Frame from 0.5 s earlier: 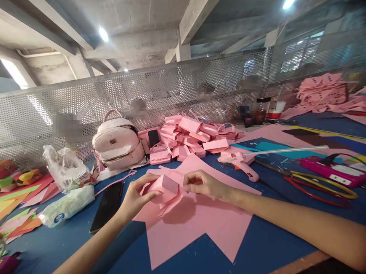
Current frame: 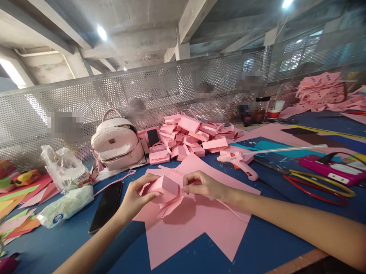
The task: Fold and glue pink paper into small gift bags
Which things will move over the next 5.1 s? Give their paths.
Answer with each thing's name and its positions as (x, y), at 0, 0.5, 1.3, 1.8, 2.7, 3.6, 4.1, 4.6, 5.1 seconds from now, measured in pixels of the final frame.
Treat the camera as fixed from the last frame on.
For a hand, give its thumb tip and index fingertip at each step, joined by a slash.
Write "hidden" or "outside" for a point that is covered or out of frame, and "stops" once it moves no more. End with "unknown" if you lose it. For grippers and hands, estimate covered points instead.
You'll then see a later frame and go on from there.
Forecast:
left hand: (160, 192)/(162, 179) (160, 192)/(162, 180) (160, 186)/(163, 177) (159, 184)/(162, 176) (160, 184)/(164, 178) (164, 187)/(168, 182) stops
right hand: (181, 190)/(188, 194) (180, 189)/(185, 191) (181, 188)/(189, 187) (182, 198)/(185, 184) (185, 183)/(181, 186) (188, 184)/(183, 192) (189, 187)/(184, 193) (187, 187)/(185, 194) (186, 189)/(185, 192)

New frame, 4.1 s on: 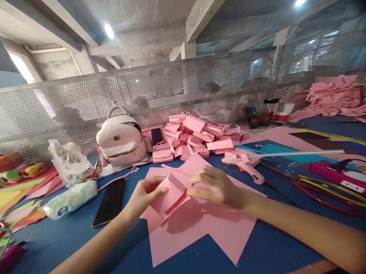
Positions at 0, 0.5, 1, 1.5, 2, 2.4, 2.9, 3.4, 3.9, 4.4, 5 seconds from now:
small pink paper gift bag: (170, 196) (171, 196) (170, 195) (170, 193) (172, 194) (172, 196) (169, 188) (153, 180) (160, 180) (166, 189) (167, 190)
left hand: (169, 186)/(172, 181) (170, 187)/(173, 181) (169, 186)/(172, 181) (168, 186)/(169, 179) (170, 189)/(171, 181) (169, 190)/(171, 182) (165, 184)/(165, 177) (153, 176)/(156, 176) (156, 180)/(157, 176) (162, 180)/(157, 177) (161, 186)/(170, 177)
right hand: (194, 187)/(189, 193) (192, 188)/(190, 195) (192, 189)/(190, 192) (191, 185)/(191, 187) (191, 187)/(189, 189) (192, 186)/(191, 194) (191, 180)/(189, 182) (188, 185)/(186, 182) (185, 205)/(174, 197) (182, 204)/(185, 200) (182, 201)/(174, 200)

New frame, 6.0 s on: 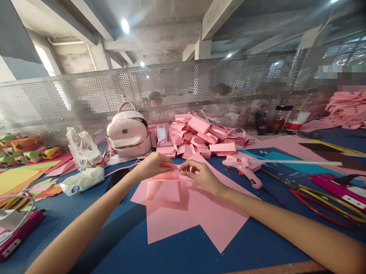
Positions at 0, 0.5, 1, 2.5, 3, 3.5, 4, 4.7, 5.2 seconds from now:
small pink paper gift bag: (164, 186) (167, 191) (168, 194) (177, 193) (175, 189) (175, 191) (172, 190) stops
left hand: (170, 168)/(176, 170) (169, 174)/(174, 175) (175, 175)/(179, 176) (181, 174)/(175, 178) (174, 173)/(176, 176) (175, 174)/(175, 176) (176, 173)/(167, 173) (178, 173)/(167, 171) (180, 175)/(176, 174)
right hand: (180, 171)/(179, 171) (180, 175)/(182, 176) (179, 176)/(182, 178) (181, 172)/(184, 175) (182, 172)/(181, 173) (182, 174)/(181, 174) (182, 173)/(182, 176) stops

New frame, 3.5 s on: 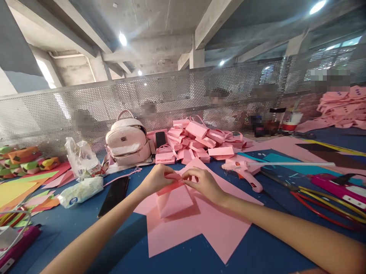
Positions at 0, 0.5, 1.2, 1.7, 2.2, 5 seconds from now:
small pink paper gift bag: (174, 198) (172, 198) (170, 198) (169, 199) (169, 198) (166, 193)
pink hot glue gun: (242, 169) (242, 169) (242, 169) (242, 169) (242, 169) (195, 182)
left hand: (174, 180)/(174, 183) (175, 179)/(167, 180) (177, 179)/(166, 178) (179, 182)/(176, 181) (177, 182)/(176, 181) (162, 176)/(156, 175)
right hand: (181, 180)/(181, 180) (181, 180)/(181, 182) (181, 180)/(181, 184) (179, 181)/(181, 185) (180, 179)/(181, 180) (198, 183)/(210, 191)

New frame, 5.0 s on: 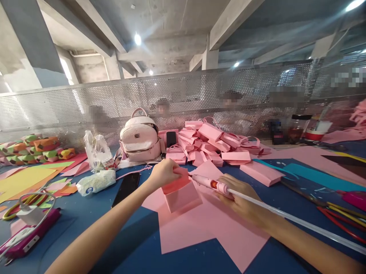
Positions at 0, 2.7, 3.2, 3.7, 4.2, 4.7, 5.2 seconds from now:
pink hot glue gun: (216, 186) (257, 175) (261, 180) stops
right hand: (216, 188)/(228, 197) (250, 179)/(263, 189) unknown

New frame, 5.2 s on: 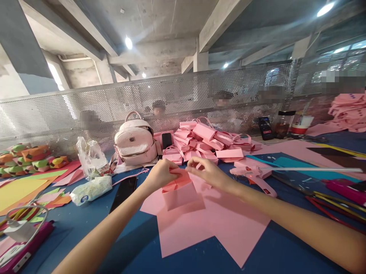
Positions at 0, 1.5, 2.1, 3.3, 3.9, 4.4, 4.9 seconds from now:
small pink paper gift bag: (179, 192) (177, 188) (182, 188) (188, 185) (186, 188) (185, 189) (184, 191)
thin pink paper handle strip: (199, 181) hidden (188, 175) (175, 167) (178, 166) stops
left hand: (174, 175)/(169, 175) (175, 174)/(179, 178) (181, 197)/(189, 169) (183, 186)/(193, 168) (184, 183)/(187, 180) (186, 180)/(188, 180) (187, 178)/(189, 182)
right hand: (186, 168)/(190, 170) (200, 169)/(197, 173) (199, 170)/(197, 174) (191, 185)/(189, 182) (192, 184)/(188, 185) (192, 184)/(186, 184) (190, 187)/(186, 189)

